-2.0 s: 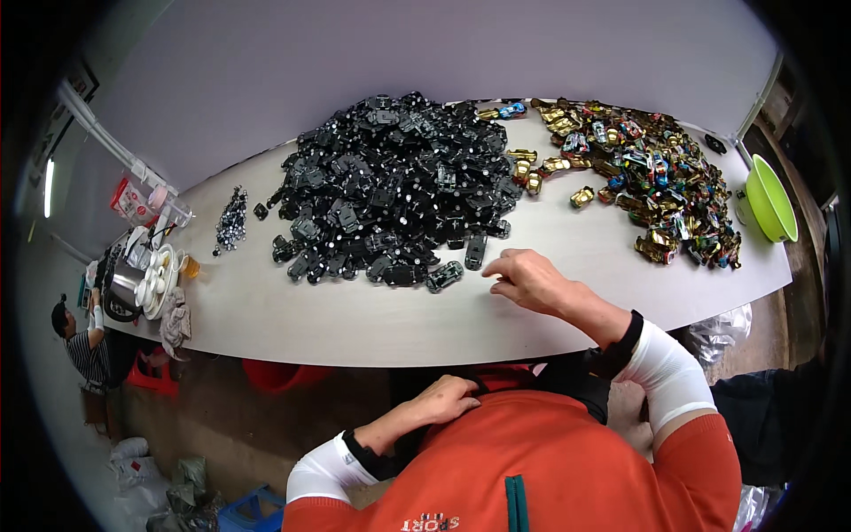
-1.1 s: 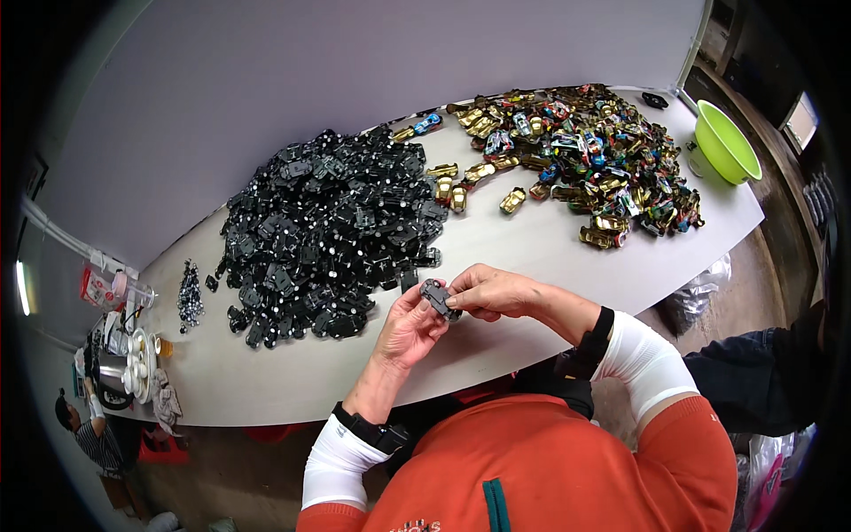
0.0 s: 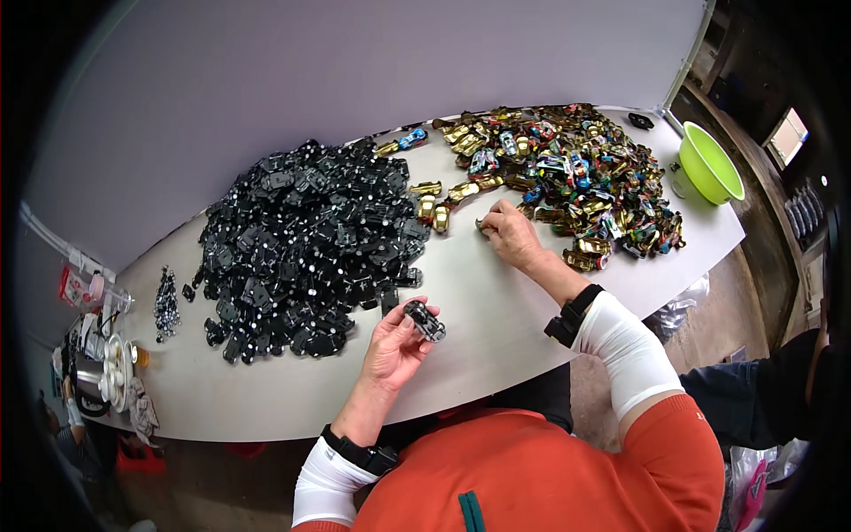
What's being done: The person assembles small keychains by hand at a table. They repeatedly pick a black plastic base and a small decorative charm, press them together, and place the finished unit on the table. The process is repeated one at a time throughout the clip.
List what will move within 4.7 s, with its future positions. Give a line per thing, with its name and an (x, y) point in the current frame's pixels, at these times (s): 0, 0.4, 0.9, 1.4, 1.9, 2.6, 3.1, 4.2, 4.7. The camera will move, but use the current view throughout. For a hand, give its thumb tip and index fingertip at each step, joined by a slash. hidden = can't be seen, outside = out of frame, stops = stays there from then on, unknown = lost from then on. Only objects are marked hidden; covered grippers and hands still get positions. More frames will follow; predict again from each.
black toy car chassis: (424, 321) (430, 325) (422, 330) (428, 330) (434, 325) (440, 326) (443, 334) (426, 332) (429, 328)
green and gold toy car shell: (484, 227) (489, 271) (491, 297) (487, 286) (460, 318) (439, 319) (440, 329) stops
left hand: (408, 317)/(419, 300) (413, 320)/(425, 301) (408, 327)/(419, 306) (412, 327)/(422, 307) (422, 322)/(429, 299) (440, 336)/(438, 303) (447, 341)/(441, 309) (425, 326)/(428, 319) (435, 324)/(435, 319)
right hand: (486, 228)/(486, 227) (483, 254)/(482, 256) (482, 289)/(491, 261) (489, 300)/(496, 286) (464, 335)/(462, 316) (457, 339)/(448, 304) (457, 345)/(445, 303) (460, 336)/(453, 332) (461, 332)/(462, 329)

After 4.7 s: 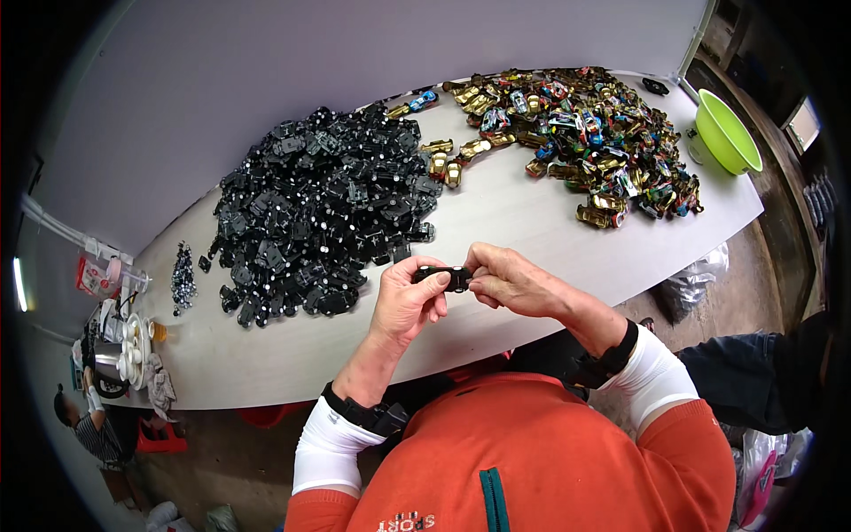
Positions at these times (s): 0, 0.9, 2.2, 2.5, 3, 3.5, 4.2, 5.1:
black toy car chassis: (441, 278) (427, 295) (450, 312) (459, 371) hidden hidden hidden hidden
green and gold toy car shell: (447, 278) (428, 291) (453, 310) (464, 370) hidden hidden hidden hidden
black toy car chassis: (400, 253) (400, 253) (400, 253) (400, 253) (400, 253) (400, 253) (419, 287) (434, 304)
yellow and gold toy car shell: (598, 217) (598, 217) (598, 217) (598, 217) (598, 217) (558, 222) (512, 255) (506, 263)
small dark-handled screwdriver: (483, 290) (488, 285) hidden (521, 290) hidden hidden hidden hidden
left hand: (448, 275)/(448, 270) (434, 280)/(445, 277) (458, 317)/(464, 318) (461, 378)/(467, 376) (448, 389)/(445, 375) (400, 290)/(389, 285) (417, 288)/(421, 269) (423, 301)/(437, 279)
right hand: (475, 284)/(476, 280) (481, 285)/(473, 291) (468, 305)/(467, 312) (512, 270)/(503, 278) (614, 236)/(616, 231) (565, 228)/(570, 227) (514, 243)/(518, 241) (516, 265)/(505, 251)

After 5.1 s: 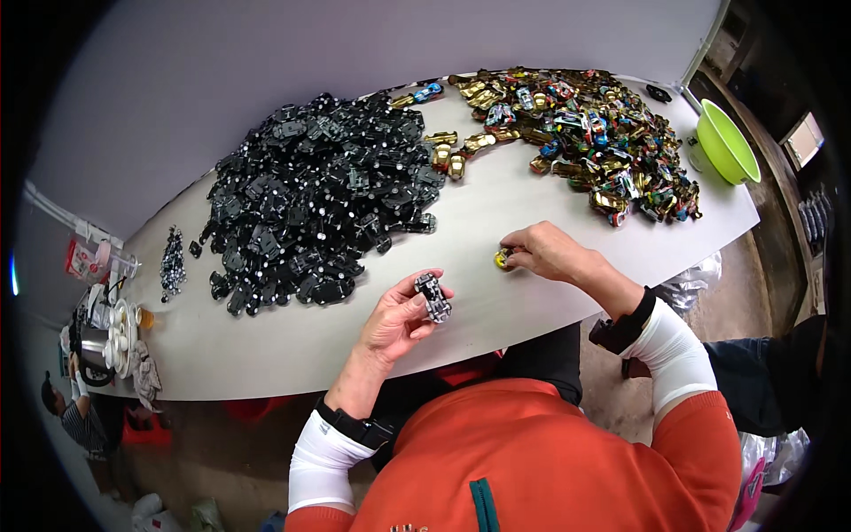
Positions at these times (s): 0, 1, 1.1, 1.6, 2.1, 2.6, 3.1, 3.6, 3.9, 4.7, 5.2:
black toy car chassis: (432, 298) (422, 287) (424, 285) (431, 288) (431, 292) (443, 296) (420, 285) (421, 281) (431, 279) (433, 277) (433, 305)
yellow and gold toy car shell: (507, 258) (463, 274) (460, 276) (448, 284) (423, 291) (431, 293) (422, 289) (435, 282) (448, 280) (443, 280) (439, 297)
small dark-handled screwdriver: hidden (501, 269) (498, 271) (488, 283) (469, 303) (469, 296) (470, 290) (471, 301) (475, 310) (470, 280) (488, 300)
left hand: (422, 294)/(436, 272) (417, 291)/(420, 261) (418, 290)/(421, 260) (430, 296)/(428, 262) (435, 307)/(429, 271) (447, 304)/(443, 269) (421, 280)/(413, 273) (409, 265)/(427, 275) (422, 267)/(434, 272) (441, 269)/(436, 272) (438, 298)/(447, 296)
right hand: (515, 261)/(504, 246) (472, 280)/(473, 265) (470, 282)/(470, 265) (460, 295)/(459, 274) (448, 313)/(431, 268) (458, 311)/(432, 271) (443, 303)/(437, 280) (461, 289)/(446, 284) (461, 291)/(458, 287) (463, 290)/(458, 286) (470, 287)/(466, 292)

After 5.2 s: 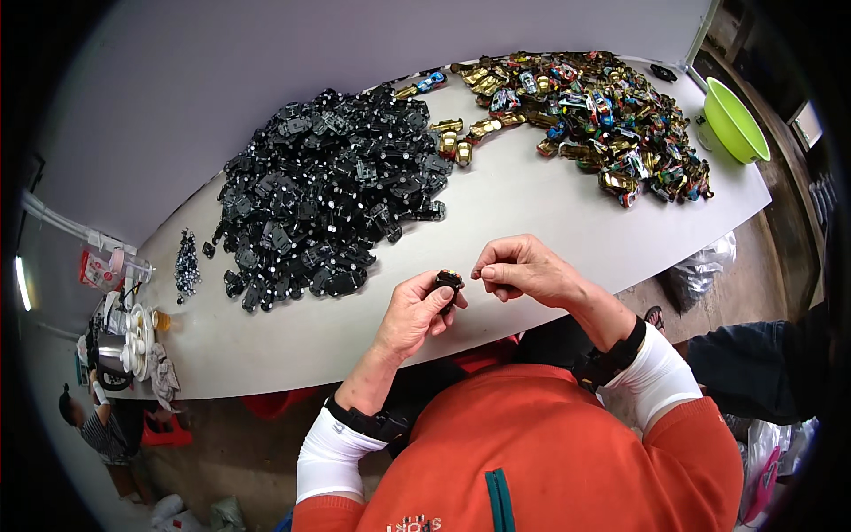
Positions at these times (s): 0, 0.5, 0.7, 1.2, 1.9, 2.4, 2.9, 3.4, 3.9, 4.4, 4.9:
yellow and gold toy car shell: (449, 282) (463, 296) (463, 291) (465, 296) hidden hidden hidden hidden hidden hidden hidden
black toy car chassis: (394, 233) (394, 233) (394, 233) (394, 233) (394, 233) (394, 233) (390, 233) (431, 243) (440, 272) (443, 280) (448, 286)
yellow and gold toy car shell: hidden hidden hidden hidden (608, 181) (553, 176) (499, 214) (521, 215) (521, 215) (512, 211) (505, 243)
small dark-handled screwdriver: (500, 285) (499, 306) hidden hidden hidden hidden hidden hidden hidden hidden hidden
left hand: (450, 285)/(459, 283) (466, 306)/(474, 302) (470, 301)/(476, 300) (470, 303)/(474, 306) (471, 360)/(464, 345) (452, 384)/(456, 364) (384, 229)/(370, 220) (425, 241)/(417, 236) (432, 266)/(433, 255) (434, 281)/(441, 257) (440, 283)/(445, 265)
right hand: (482, 272)/(478, 277) (476, 295)/(477, 296) (476, 288)/(476, 289) (479, 293)/(477, 296) (615, 197)/(620, 186) (566, 184)/(570, 180) (510, 201)/(511, 201) (457, 248)/(456, 248) (460, 272)/(466, 274) (507, 231)/(516, 212) (519, 242)/(532, 207)

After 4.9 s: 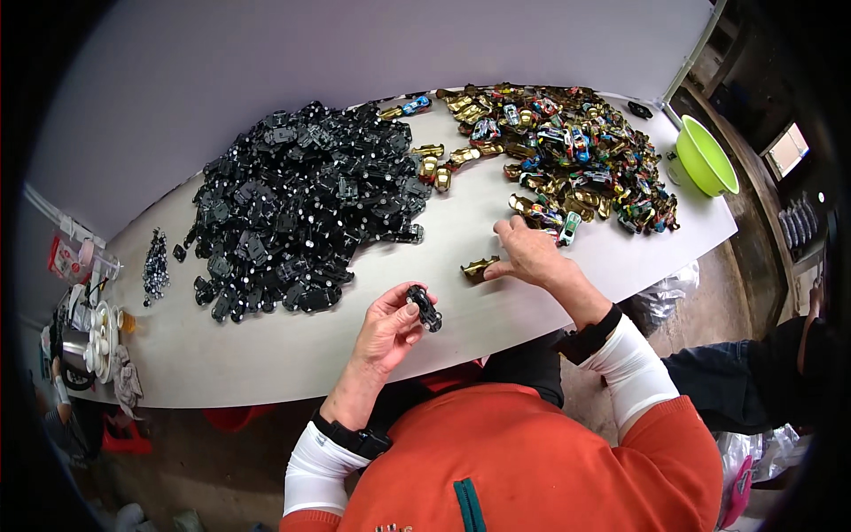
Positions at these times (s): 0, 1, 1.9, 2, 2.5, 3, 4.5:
black toy car chassis: (424, 307) (457, 315) (410, 295) (412, 294) (421, 297) (431, 294) (433, 313)
yellow and gold toy car shell: (479, 269) (469, 293) (458, 284) (456, 285) (451, 288) (440, 290) (444, 312)
small dark-handled screwdriver: hidden hidden (485, 278) (482, 284) (467, 294) (462, 299) (471, 317)
left hand: (416, 304)/(421, 287) (459, 330)/(461, 297) (401, 301)/(399, 268) (405, 302)/(402, 269) (422, 306)/(415, 271) (432, 313)/(426, 276) (425, 318)/(426, 283)
right hand: (491, 267)/(505, 235) (485, 295)/(481, 286) (453, 294)/(449, 250) (448, 299)/(445, 254) (437, 315)/(437, 265) (431, 326)/(436, 276) (444, 321)/(439, 292)

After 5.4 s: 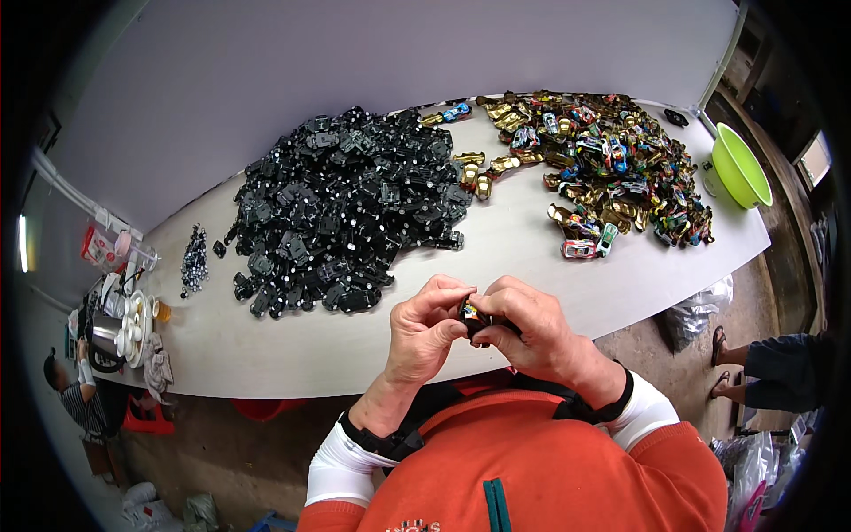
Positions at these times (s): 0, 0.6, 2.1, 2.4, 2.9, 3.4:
black toy car chassis: (473, 321) (473, 320) (444, 308) (451, 310) (452, 301) (454, 314)
small dark-handled screwdriver: (505, 325) (510, 327) (492, 311) (500, 305) (500, 301) (503, 314)
left hand: (467, 332)/(470, 291) (467, 337)/(470, 295) (443, 302)/(445, 300) (454, 306)/(453, 302) (456, 296)/(451, 292) (456, 307)/(465, 304)
right hand: (480, 335)/(479, 308) (480, 335)/(481, 309) (489, 313)/(476, 305) (483, 312)/(473, 307) (481, 307)/(477, 305) (491, 301)/(485, 305)

